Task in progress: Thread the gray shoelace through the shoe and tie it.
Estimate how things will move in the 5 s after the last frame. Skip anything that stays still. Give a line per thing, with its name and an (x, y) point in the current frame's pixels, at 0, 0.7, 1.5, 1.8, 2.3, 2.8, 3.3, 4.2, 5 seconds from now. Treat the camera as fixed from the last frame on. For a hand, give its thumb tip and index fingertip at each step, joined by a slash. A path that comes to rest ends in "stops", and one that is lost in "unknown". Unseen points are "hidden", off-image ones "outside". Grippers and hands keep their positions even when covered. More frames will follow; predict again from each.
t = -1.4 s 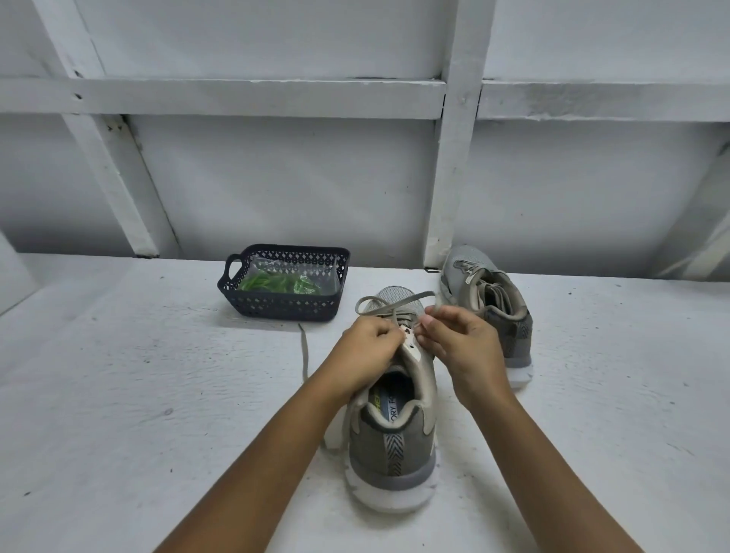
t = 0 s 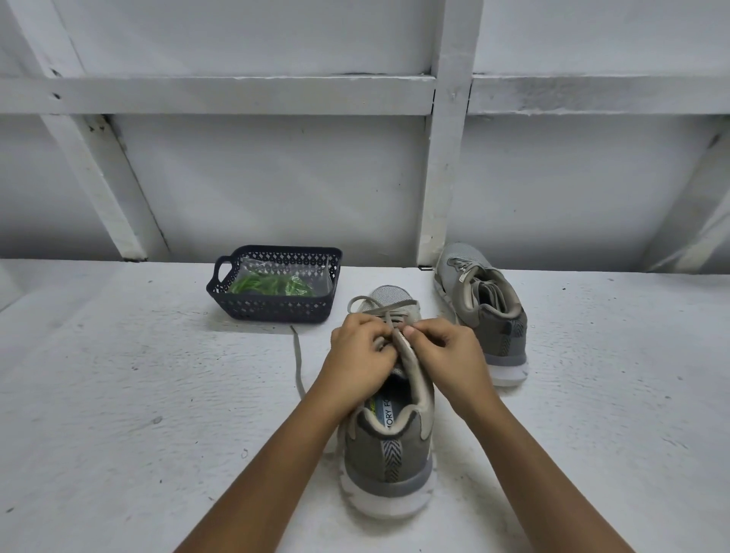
gray shoelace: (388, 312) (380, 327) (413, 323) (392, 332) (390, 339) (387, 344) (387, 369) (381, 328) (382, 324)
left hand: (389, 337)/(399, 335) (324, 295)/(334, 300) (400, 322)/(393, 314) (389, 342)/(380, 352) (386, 356)/(377, 372) (386, 372)/(368, 399) (398, 407)/(414, 420) (344, 245)/(371, 244) (358, 313)/(375, 327)
right hand: (406, 328)/(397, 326) (402, 327)/(413, 336) (404, 328)/(415, 332) (413, 312)/(410, 325) (403, 312)/(400, 315) (403, 317)/(399, 326) (408, 314)/(402, 321) (383, 306)/(368, 311) (403, 239)/(396, 253)

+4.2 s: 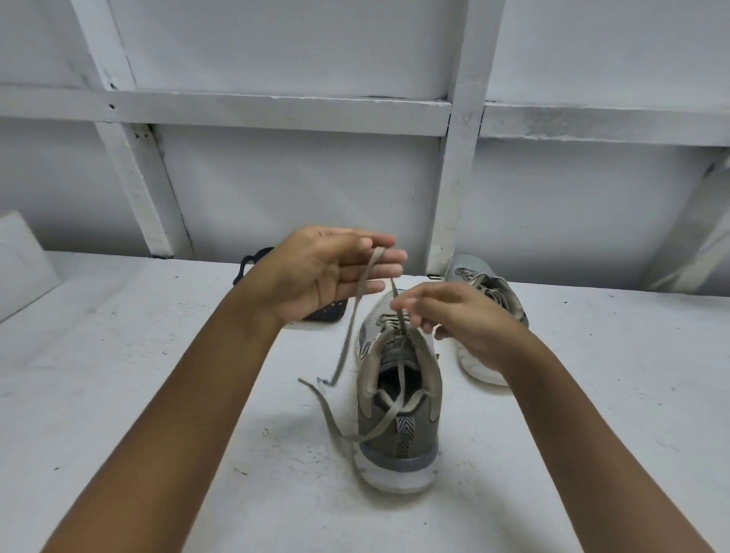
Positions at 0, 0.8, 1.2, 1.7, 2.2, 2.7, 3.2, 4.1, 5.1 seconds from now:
gray shoelace: (398, 319) (397, 319) (392, 322) (389, 320) (391, 319) (394, 318) (397, 319) (401, 337) (397, 351)
left hand: (370, 245)/(394, 244) (376, 307)/(391, 321) (354, 324)/(369, 315) (370, 308)/(373, 302) (376, 314)/(378, 313) (378, 318)/(381, 315) (385, 325)/(389, 326) (377, 342)/(375, 313) (378, 348)/(376, 311)
right hand: (400, 302)/(386, 305) (418, 244)/(412, 256) (400, 288)/(396, 290) (387, 323)/(391, 345) (394, 334)/(391, 341) (394, 335)/(389, 342) (395, 332)/(384, 341) (453, 303)/(462, 314) (433, 368)/(430, 385)

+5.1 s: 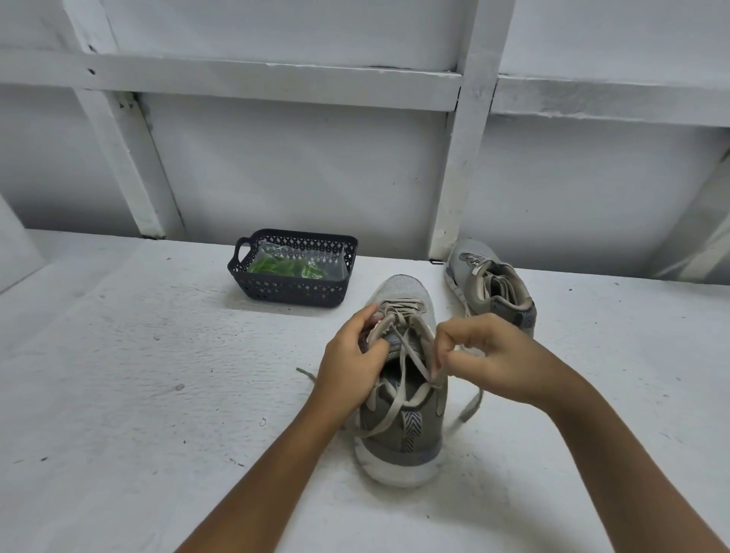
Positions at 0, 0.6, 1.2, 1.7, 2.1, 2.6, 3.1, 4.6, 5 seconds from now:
gray shoelace: (403, 342) (396, 333) (400, 333) (398, 324) (399, 328) (402, 327) (403, 332) (404, 313) (414, 300)
left hand: (380, 336)/(378, 298) (379, 336)/(388, 305) (393, 307)/(398, 311) (385, 303)/(392, 311) (391, 303)/(406, 297) (401, 307)/(404, 309) (386, 318)/(392, 302) (385, 266)/(360, 254) (429, 323)/(413, 333)
right hand: (440, 360)/(437, 377) (394, 344)/(395, 350) (399, 337)/(398, 335) (396, 336)/(396, 333) (399, 338)/(399, 336) (402, 336)/(404, 338) (411, 350)/(418, 361) (449, 304)/(443, 301) (438, 292)/(435, 288)

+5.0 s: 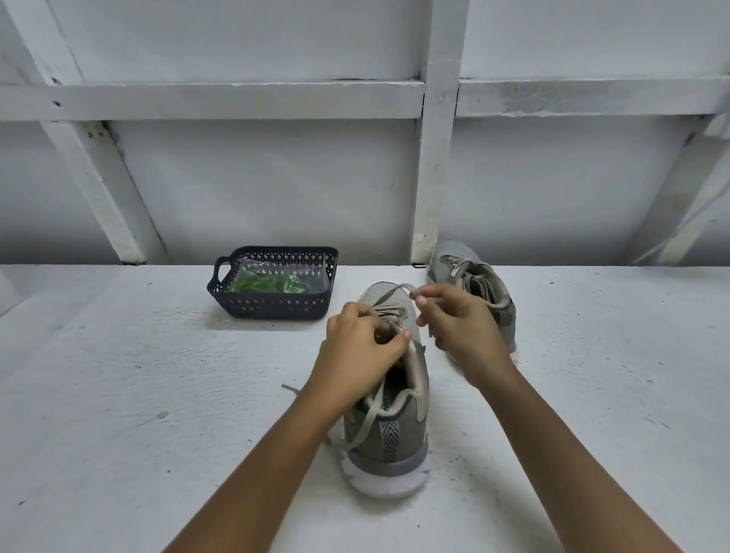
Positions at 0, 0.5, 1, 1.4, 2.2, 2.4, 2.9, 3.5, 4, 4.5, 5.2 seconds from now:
gray shoelace: (391, 308) (394, 312) (392, 316) (394, 316) (389, 319) (381, 327) (378, 332) (390, 328) (375, 353) (383, 357) (385, 354)
left hand: (409, 329)/(395, 340) (402, 330)/(405, 335) (385, 329)/(390, 327) (389, 328)/(389, 326) (385, 325)/(386, 331) (357, 299)/(361, 305) (307, 311)/(308, 309) (391, 340)/(386, 351) (359, 387)/(354, 398) (371, 397)/(366, 409) (398, 378)/(358, 396)
right hand: (415, 297)/(411, 294) (410, 317)/(408, 294) (405, 320)/(402, 309) (408, 321)/(403, 313) (394, 321)/(396, 325) (398, 320)/(397, 326) (397, 319)/(394, 331) (407, 319)/(415, 320) (407, 325)/(400, 325) (398, 332)/(402, 324) (398, 331)/(399, 330)

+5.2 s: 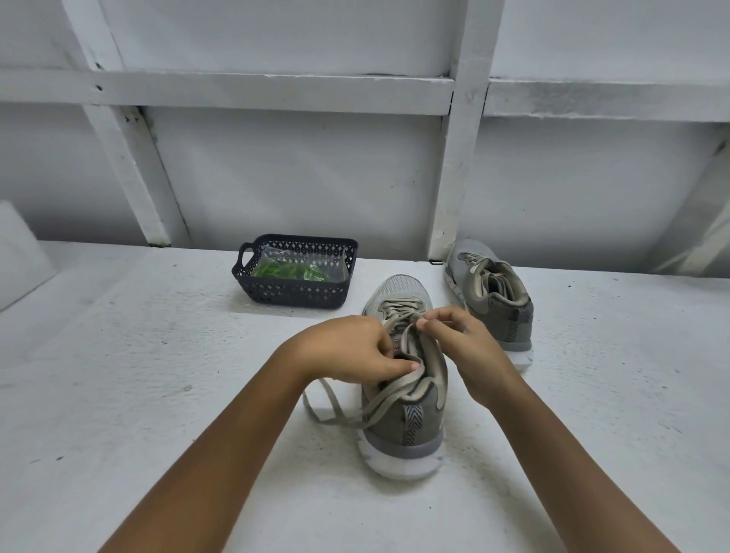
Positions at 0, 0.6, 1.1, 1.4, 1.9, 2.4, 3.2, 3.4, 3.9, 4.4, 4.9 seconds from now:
gray shoelace: (404, 342) (390, 328) (386, 310) (380, 277) (368, 280) (399, 295) (386, 310) stops
left hand: (417, 366)/(377, 380) (373, 332)/(365, 337) (378, 286)/(380, 278) (356, 238)/(368, 237) (365, 218)/(376, 214) (379, 298)/(393, 302) (377, 300)/(381, 299) (381, 304)/(385, 305) (381, 306)/(383, 307) (384, 312)/(386, 320) (390, 322)/(386, 317)
right hand: (416, 322)/(418, 321) (414, 322)/(416, 322) (414, 322)/(393, 313) (418, 317)/(403, 321) (362, 267)/(365, 290) (410, 239)/(408, 252) (392, 311)/(394, 327) (394, 313)/(398, 337) (393, 312)/(397, 337) (400, 318)/(387, 325) (395, 322)/(392, 322)

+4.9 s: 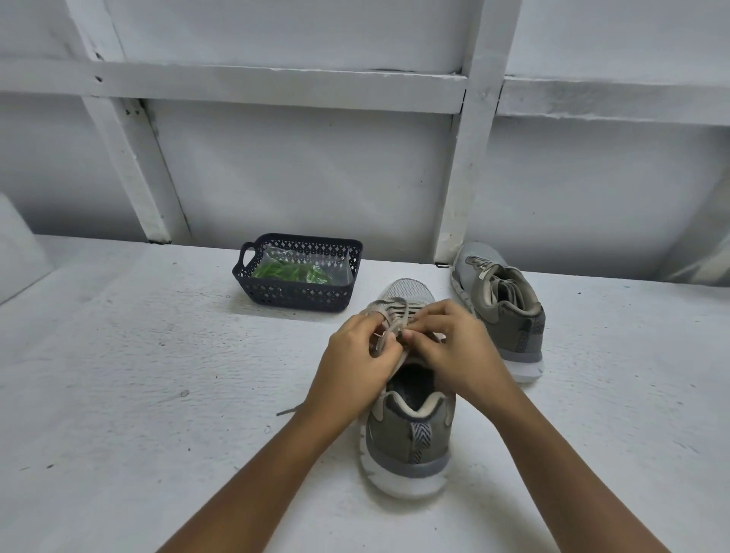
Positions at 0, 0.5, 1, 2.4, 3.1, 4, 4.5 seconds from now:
gray shoelace: (395, 322) (408, 338) (397, 325) (402, 304) (427, 308) (428, 317) (426, 318)
left hand: (396, 330)/(393, 325) (390, 331)/(380, 295) (390, 332)/(388, 298) (363, 255)/(372, 259) (424, 340)/(428, 340) (430, 338)/(428, 337) (430, 338)/(426, 337)
right hand: (401, 330)/(399, 330) (459, 328)/(467, 343) (397, 331)/(395, 332) (448, 332)/(445, 343) (439, 316)/(447, 322) (433, 320)/(449, 349) (436, 324)/(451, 351)

